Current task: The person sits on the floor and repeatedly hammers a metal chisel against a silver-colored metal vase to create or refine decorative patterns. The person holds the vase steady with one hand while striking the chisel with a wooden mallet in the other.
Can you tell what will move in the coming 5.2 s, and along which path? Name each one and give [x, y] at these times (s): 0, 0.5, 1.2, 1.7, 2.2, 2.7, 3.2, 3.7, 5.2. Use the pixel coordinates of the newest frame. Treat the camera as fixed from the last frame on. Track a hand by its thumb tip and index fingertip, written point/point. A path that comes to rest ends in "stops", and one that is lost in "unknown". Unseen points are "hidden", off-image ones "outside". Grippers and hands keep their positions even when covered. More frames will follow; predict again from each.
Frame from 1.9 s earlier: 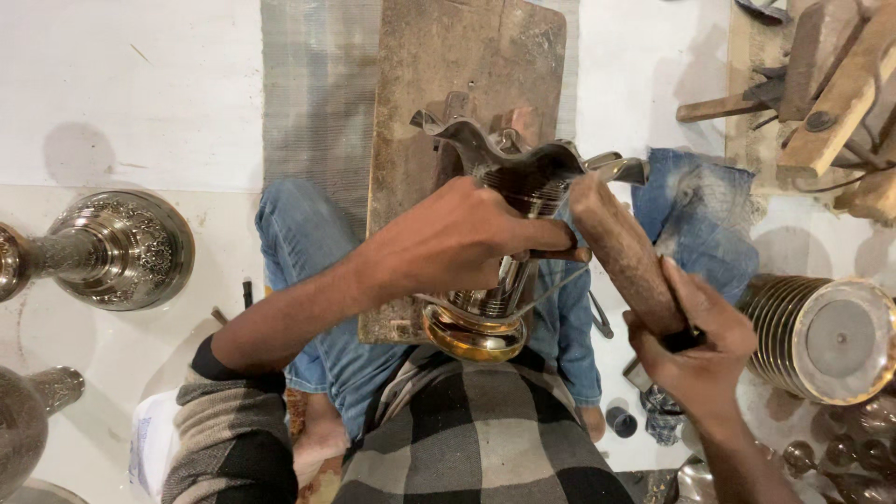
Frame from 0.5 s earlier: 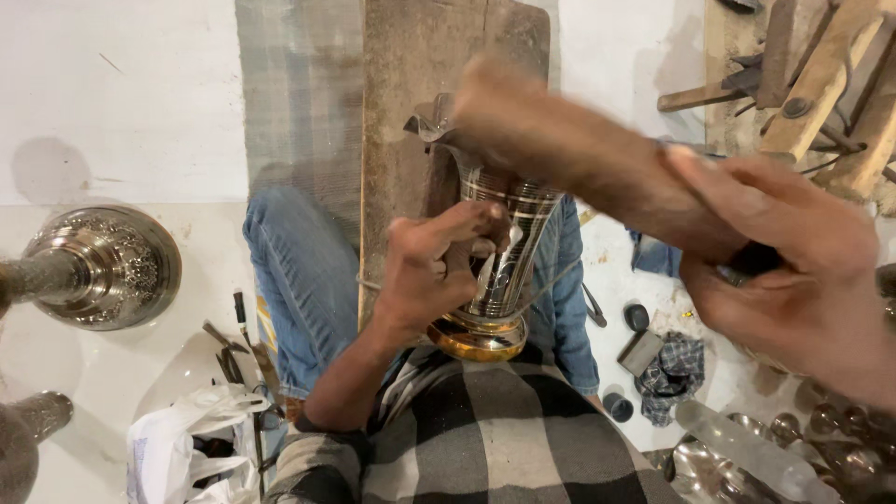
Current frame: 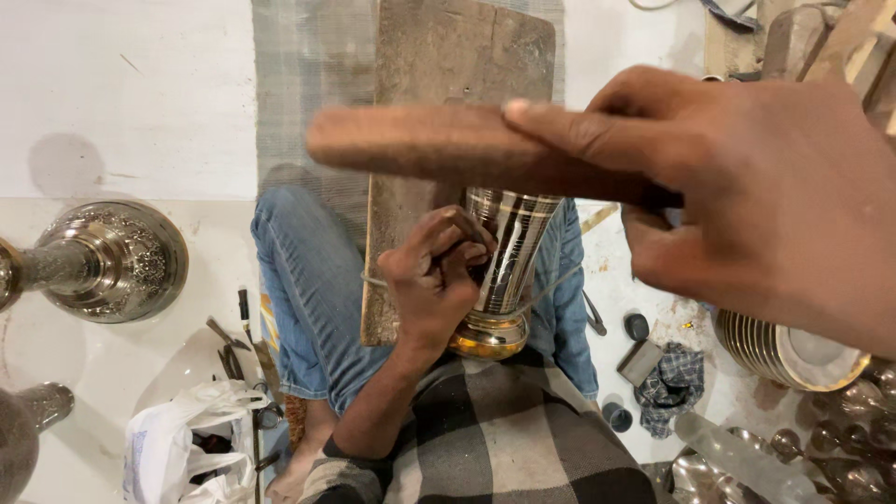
wooden mallet stick: [490, 151] [697, 127] [713, 183] [611, 253] [565, 174] [585, 246] [585, 291] [629, 381] [578, 216]
thin metal chisel: [466, 235] [408, 247] [432, 281] [476, 257] [471, 245] [474, 263] [499, 270] [520, 305] [481, 252]
left hand: [456, 240]/[465, 208] [428, 252]/[409, 236] [444, 291]/[436, 268] [452, 267]/[475, 227] [439, 256]/[468, 225] [457, 290]/[496, 236] [457, 277]/[512, 257] [468, 272]/[533, 299] [465, 272]/[490, 218]
right hand: [662, 202]/[545, 137] [592, 197]/[606, 170] [598, 187]/[592, 161] [613, 304]/[631, 254] [655, 243]/[635, 184] [644, 290]/[643, 218] [618, 341]/[637, 307] [579, 371]/[614, 363] [654, 281]/[622, 188]

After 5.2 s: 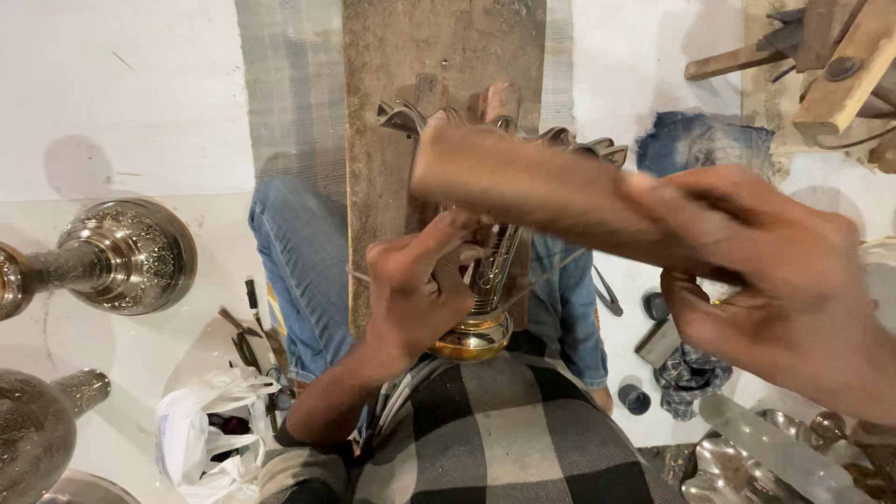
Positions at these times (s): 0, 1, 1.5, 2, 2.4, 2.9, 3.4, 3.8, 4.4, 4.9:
wooden mallet stick: [567, 199] [562, 211] [603, 237] [599, 315] [629, 331] [593, 232] [656, 183] [600, 179] [552, 164] [552, 207]
thin metal chisel: [472, 238] [462, 255] [510, 253] [521, 288] [471, 235] [487, 237] [506, 243] [485, 243] [460, 245] [413, 254]
left hand: [458, 260]/[478, 203] [449, 246]/[472, 233] [471, 262]/[525, 234] [474, 262]/[533, 276] [486, 241]/[505, 207] [456, 262]/[493, 209] [462, 261]/[510, 225] [451, 257]/[487, 211] [445, 244]/[454, 228] [429, 263]/[403, 226]
right hand: [657, 268]/[611, 167] [685, 285]/[638, 187] [645, 297]/[646, 238] [614, 347]/[641, 322] [578, 358]/[612, 332] [597, 300]/[634, 240] [675, 268]/[687, 198] [675, 256]/[648, 192] [680, 235]/[592, 160] [674, 264]/[590, 173]

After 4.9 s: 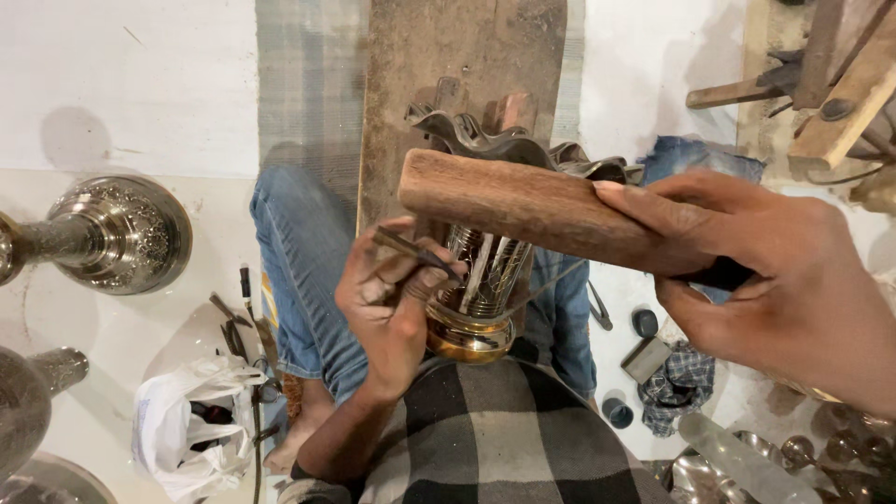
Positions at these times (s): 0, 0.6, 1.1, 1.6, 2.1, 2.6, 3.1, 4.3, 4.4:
wooden mallet stick: [560, 217] [508, 208] [484, 192] [633, 219] [606, 301] [630, 382] [647, 331] [639, 145] [763, 123]
thin metal chisel: [417, 253] [445, 260] [454, 266] [485, 265] [509, 301] [539, 323] [453, 271] [474, 274] [479, 274]
left hand: [432, 263]/[410, 224] [432, 266]/[436, 236] [438, 277]/[454, 251] [455, 306]/[486, 245] [501, 276]/[550, 265] [518, 305]/[571, 321] [463, 276]/[467, 261] [457, 283]/[482, 251] [456, 268]/[478, 245]
right hand: [673, 281]/[601, 187] [621, 246]/[560, 180] [636, 252]/[554, 202] [676, 278]/[673, 215] [637, 343]/[674, 302] [593, 396]/[629, 380] [592, 361]/[613, 340] [675, 232]/[678, 131] [648, 206]/[650, 150]

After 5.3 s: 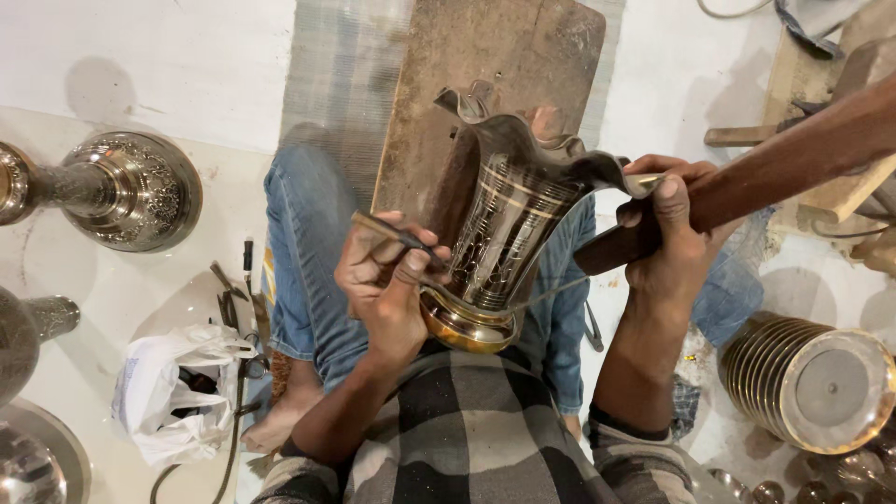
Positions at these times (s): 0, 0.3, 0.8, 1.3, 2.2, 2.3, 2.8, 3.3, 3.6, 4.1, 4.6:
wooden mallet stick: [749, 179] [734, 290] [608, 327] [624, 433] [596, 350] [609, 339] [582, 206] [576, 203] [571, 280] [636, 392] [570, 395]
thin metal chisel: [399, 238] [467, 258] [552, 312] [539, 329] [536, 305] [525, 283] [479, 259] [501, 258] [486, 276] [531, 319] [518, 339]
left hand: [421, 251]/[399, 217] [484, 262]/[506, 232] [520, 273]/[569, 311] [528, 295]/[556, 327] [493, 266]/[555, 291] [475, 268]/[539, 258] [470, 249]/[486, 237] [453, 283]/[500, 244] [457, 268]/[492, 271] [504, 287]/[547, 319] [503, 307]/[533, 344]
right hand: [671, 180]/[675, 183] [632, 266]/[675, 252] [538, 334]/[546, 336] [558, 375]/[577, 377] [579, 383]/[590, 369] [569, 368]/[580, 366] [582, 286]/[596, 256] [632, 301]/[639, 274] [607, 330]/[617, 301] [565, 376]/[582, 378] [543, 365]/[558, 377]

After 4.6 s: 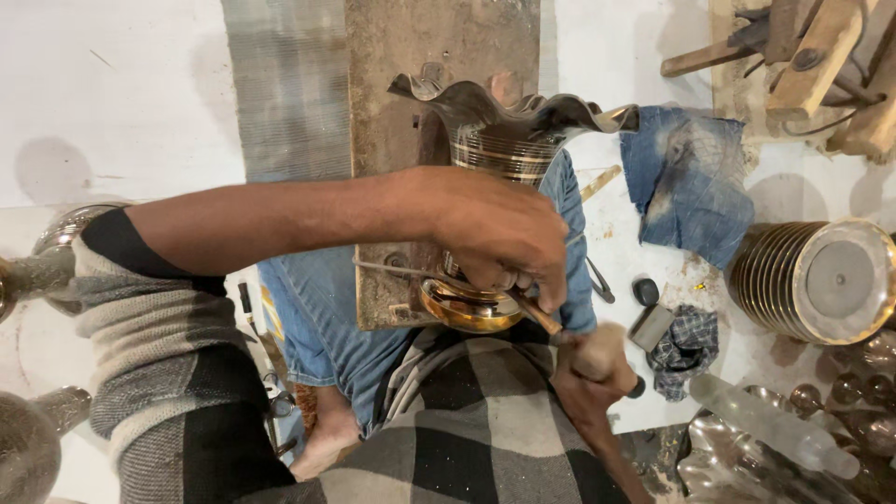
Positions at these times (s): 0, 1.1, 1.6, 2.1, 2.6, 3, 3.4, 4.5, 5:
wooden mallet stick: [595, 353] [583, 272] [556, 286] [588, 332] [566, 271] [539, 224] [543, 230] [549, 305] [615, 334]
thin metal chisel: [532, 309] [535, 229] [518, 270] [513, 275] [487, 244] [451, 239] [409, 276] [510, 278] [512, 291]
left hand: [510, 281]/[548, 310] [509, 238]/[554, 211] [474, 235]/[540, 259] [466, 241]/[530, 267] [439, 252]/[510, 234] [435, 240]/[446, 214] [414, 260]/[426, 237] [456, 260]/[517, 262] [475, 263]/[532, 284]
right hand: [562, 331]/[579, 339] [541, 311]/[559, 305] [532, 320]/[556, 291] [549, 336]/[567, 335] [606, 334]/[622, 268] [587, 289]/[589, 222] [634, 251]/[554, 183] [543, 337]/[569, 307] [549, 337]/[567, 336]

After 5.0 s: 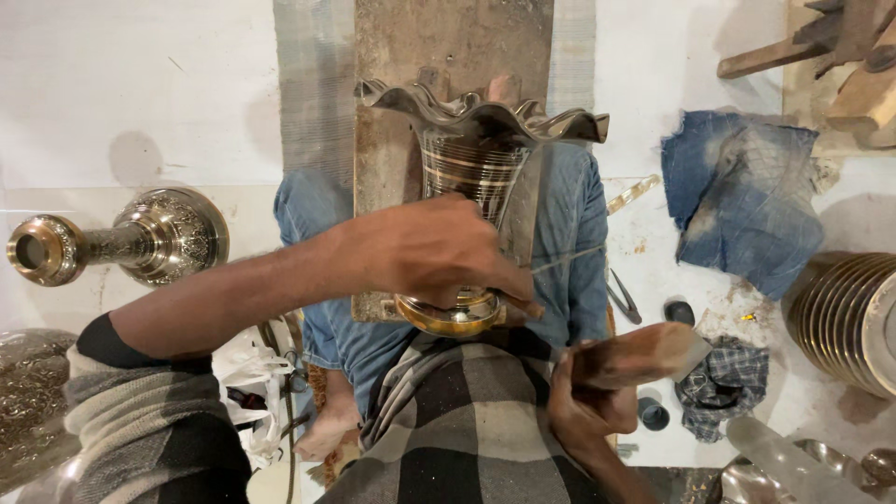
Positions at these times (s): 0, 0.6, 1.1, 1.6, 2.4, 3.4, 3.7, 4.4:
wooden mallet stick: [633, 357] [675, 162] [729, 83] [622, 319] [676, 343] [508, 200] [466, 180] [592, 143]
thin metal chisel: [514, 300] [416, 242] [396, 223] [529, 239] [536, 282] [450, 238] [446, 248] [484, 254]
left hand: [478, 267]/[536, 295] [436, 254]/[426, 224] [421, 234]/[402, 211] [498, 251]/[544, 223] [500, 241]/[560, 272] [437, 247]/[445, 210] [435, 245]/[444, 228] [447, 284]/[485, 231]
right hand: [562, 351]/[580, 353] [570, 200]/[623, 138] [611, 151]/[647, 121] [562, 331]/[577, 313] [611, 347]/[630, 339] [623, 239]/[558, 173] [621, 241]/[551, 147] [639, 265]/[612, 193]

